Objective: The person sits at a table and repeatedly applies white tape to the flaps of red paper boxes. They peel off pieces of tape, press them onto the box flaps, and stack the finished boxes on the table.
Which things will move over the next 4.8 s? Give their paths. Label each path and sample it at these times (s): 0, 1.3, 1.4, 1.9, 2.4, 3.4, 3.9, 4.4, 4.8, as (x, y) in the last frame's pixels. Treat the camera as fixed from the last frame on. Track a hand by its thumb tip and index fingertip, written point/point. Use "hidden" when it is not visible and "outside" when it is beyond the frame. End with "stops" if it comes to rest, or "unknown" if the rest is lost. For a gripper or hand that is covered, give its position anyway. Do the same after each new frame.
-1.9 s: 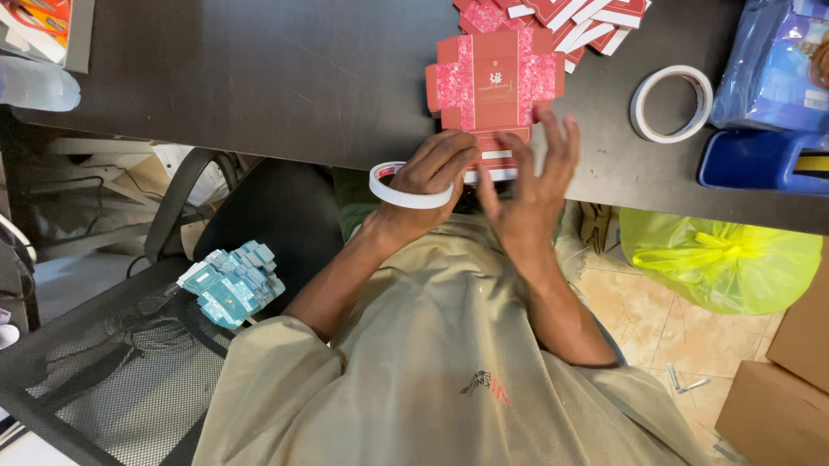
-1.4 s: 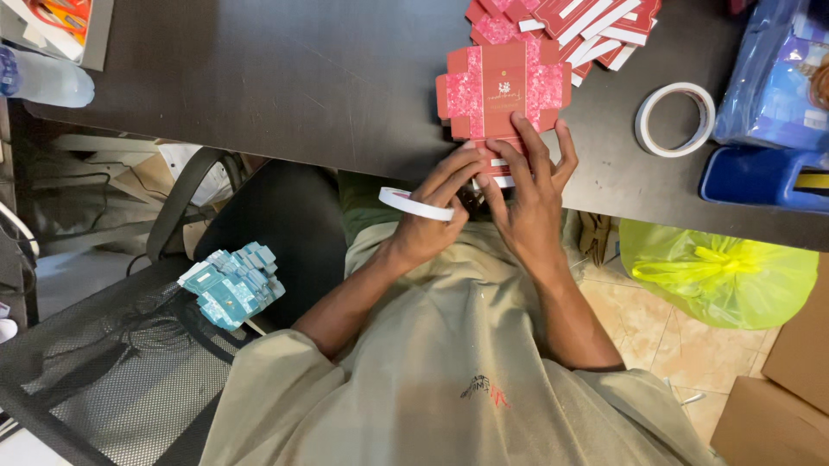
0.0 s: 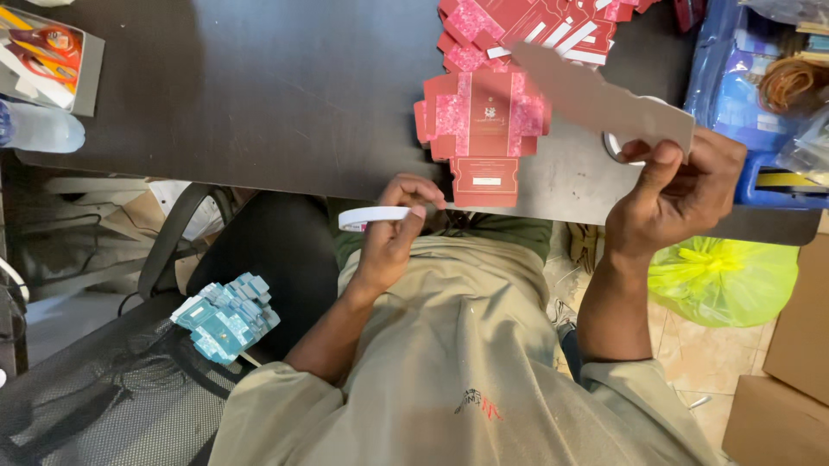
white tape roll: (376, 217) (422, 214) (425, 215) (424, 214) (423, 212) (390, 190) (388, 192) (389, 200) (405, 209)
left hand: (422, 203)/(432, 200) (478, 194)/(479, 185) (477, 197)/(478, 189) (470, 198)/(474, 189) (467, 197)/(473, 191) (441, 178)/(463, 172) (438, 183)/(462, 171) (442, 185)/(461, 172) (453, 190)/(468, 178)
right hand: (672, 146)/(671, 146) (512, 194)/(526, 161) (510, 195)/(521, 163) (511, 198)/(517, 165) (511, 197)/(516, 164) (514, 178)/(519, 168) (512, 178)/(516, 167) (481, 179)/(497, 155) (477, 183)/(485, 154)

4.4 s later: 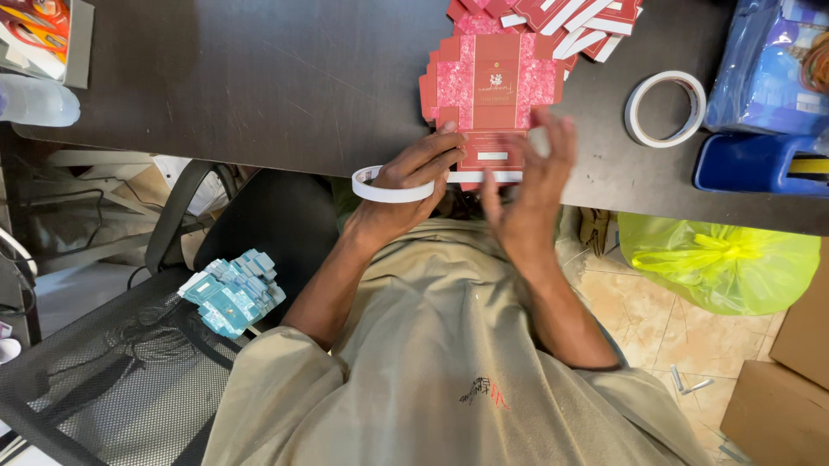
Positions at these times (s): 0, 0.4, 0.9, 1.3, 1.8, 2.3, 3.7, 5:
white tape roll: (392, 184) (409, 193) (404, 201) (415, 205) (365, 198) (367, 203) (422, 220) (425, 211)
flat red paper box: (496, 100) (492, 99) (485, 100) (483, 103) (486, 114) (640, 71) hidden hidden
left hand: (448, 168)/(469, 154) (460, 174)/(477, 161) (453, 182)/(470, 161) (453, 199)/(469, 163) (420, 181)/(421, 138) (404, 182)/(399, 174) (476, 222)/(481, 204) (466, 216)/(482, 206)
right hand: (490, 162)/(508, 137) (485, 167)/(495, 135) (470, 169)/(488, 136) (462, 172)/(485, 141) (490, 188)/(515, 194) (736, 123)/(736, 119) (494, 219)/(507, 184) (511, 252)/(521, 208)

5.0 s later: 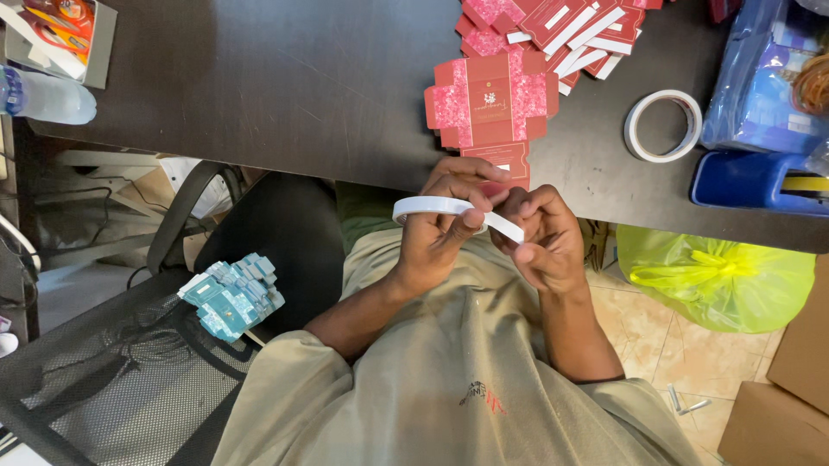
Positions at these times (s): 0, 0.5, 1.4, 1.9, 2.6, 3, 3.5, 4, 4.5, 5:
white tape roll: (434, 210) (433, 240) (442, 212) (446, 204) (446, 208) (411, 189) (411, 191) (408, 193) (403, 195) (378, 190)
flat red paper box: (492, 114) (492, 114) (497, 114) (497, 114) (495, 113) (494, 112) (494, 114) (492, 113) (493, 118) (638, 63)
left hand: (474, 214)/(489, 207) (494, 262)/(500, 240) (490, 185)/(488, 185) (491, 189)/(489, 185) (490, 189)/(488, 189) (463, 183)/(481, 169) (460, 185)/(480, 169) (457, 180)/(477, 170) (448, 200)/(477, 175) (436, 191)/(437, 154)
right hand: (515, 253)/(525, 212) (515, 238)/(507, 232) (563, 175)/(565, 164) (543, 184)/(534, 167) (529, 172)/(530, 165) (529, 171)/(535, 165) (529, 173)/(535, 165) (469, 173)/(478, 149) (480, 204)/(490, 156) (758, 101)/(743, 89)

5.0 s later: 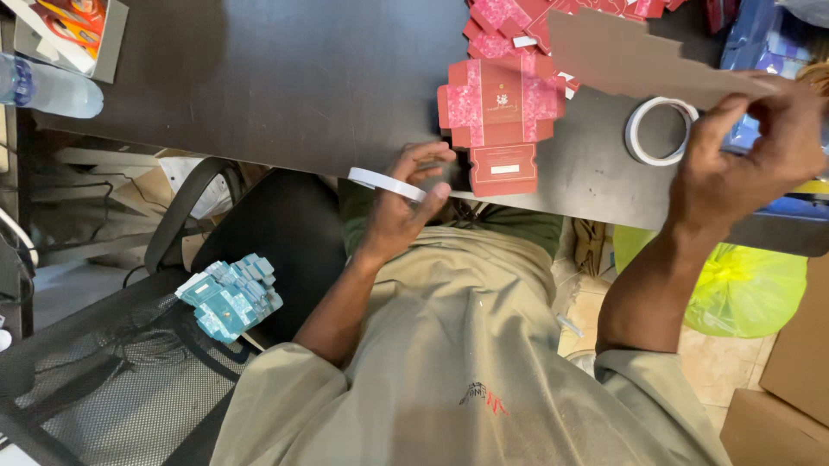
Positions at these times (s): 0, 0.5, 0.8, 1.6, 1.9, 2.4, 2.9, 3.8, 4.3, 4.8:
white tape roll: (387, 184) (441, 207) (450, 205) (468, 204) (469, 204) (469, 207) (444, 196) (422, 198) (416, 193) (417, 202)
left hand: (444, 184)/(445, 149) (501, 204)/(500, 172) (511, 188)/(512, 176) (501, 178)/(502, 185) (500, 179)/(503, 185) (500, 178)/(502, 187) (512, 195)/(500, 171) (471, 177)/(488, 167) (465, 177)/(485, 168) (458, 196)/(485, 165)
right hand: (754, 98)/(741, 87) (499, 200)/(490, 177) (538, 189)/(556, 155) (528, 190)/(534, 153) (528, 191)/(536, 152) (527, 192)/(533, 153) (535, 165)/(535, 151) (506, 167)/(514, 149) (480, 174)/(489, 150) (469, 178)/(486, 149)

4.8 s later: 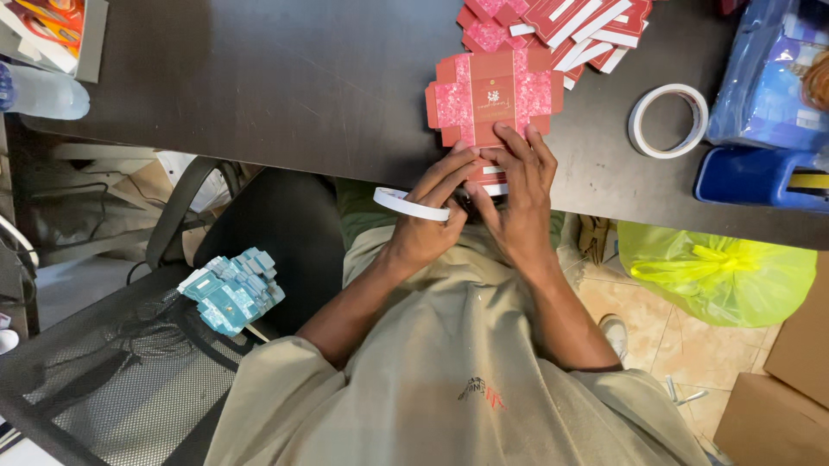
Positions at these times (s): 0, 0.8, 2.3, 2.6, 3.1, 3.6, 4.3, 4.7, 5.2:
white tape roll: (412, 205) (389, 201) (450, 210) (419, 194) (411, 195) (413, 201) (406, 191) (384, 195) (407, 192)
flat red paper box: (494, 113) (618, 23) hidden hidden hidden hidden hidden hidden hidden
flat red paper box: hidden (494, 114) (499, 113) (499, 113) (499, 111) (499, 113) (499, 110) (504, 92) (597, 30)
left hand: (454, 198)/(482, 166) (430, 184)/(425, 159) (499, 181)/(492, 188) (479, 177)/(488, 165) (461, 181)/(484, 162) (464, 178)/(484, 162) (456, 190)/(479, 163) (425, 191)/(443, 148) (447, 186)/(447, 174)
right hand: (465, 181)/(483, 150) (620, 89)/(642, 59) (536, 176)/(531, 165) (534, 173)/(530, 164) (532, 172)/(530, 164) (485, 170)/(489, 155) (485, 194)/(491, 153) (530, 155)/(525, 150) (595, 117)/(616, 81)

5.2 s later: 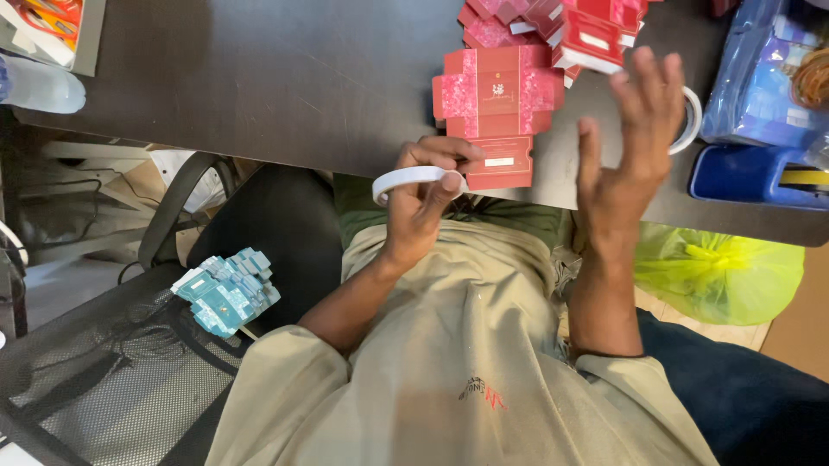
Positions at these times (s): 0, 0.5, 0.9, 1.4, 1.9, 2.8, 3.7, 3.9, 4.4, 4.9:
white tape roll: (411, 184) (449, 194) (461, 196) (461, 193) (463, 192) (458, 192) (414, 179) (414, 179) (414, 181) (416, 186)
flat red paper box: (596, 26) hidden hidden hidden outside stops
left hand: (451, 177)/(450, 166) (509, 187)/(514, 176) (496, 177)/(504, 181) (502, 182)/(500, 181) (504, 183)/(502, 182) (497, 185)/(497, 180) (466, 173)/(486, 162) (464, 174)/(486, 162) (462, 176)/(488, 163) (469, 173)/(489, 158)
right hand: (594, 111)/(614, 75) (536, 181)/(554, 159) (540, 166)/(529, 152) (537, 169)/(530, 150) (536, 172)/(534, 147) (532, 169)/(531, 146) (531, 170)/(534, 146) (531, 171)/(533, 149) (532, 171)/(533, 148) (491, 164)/(508, 132)

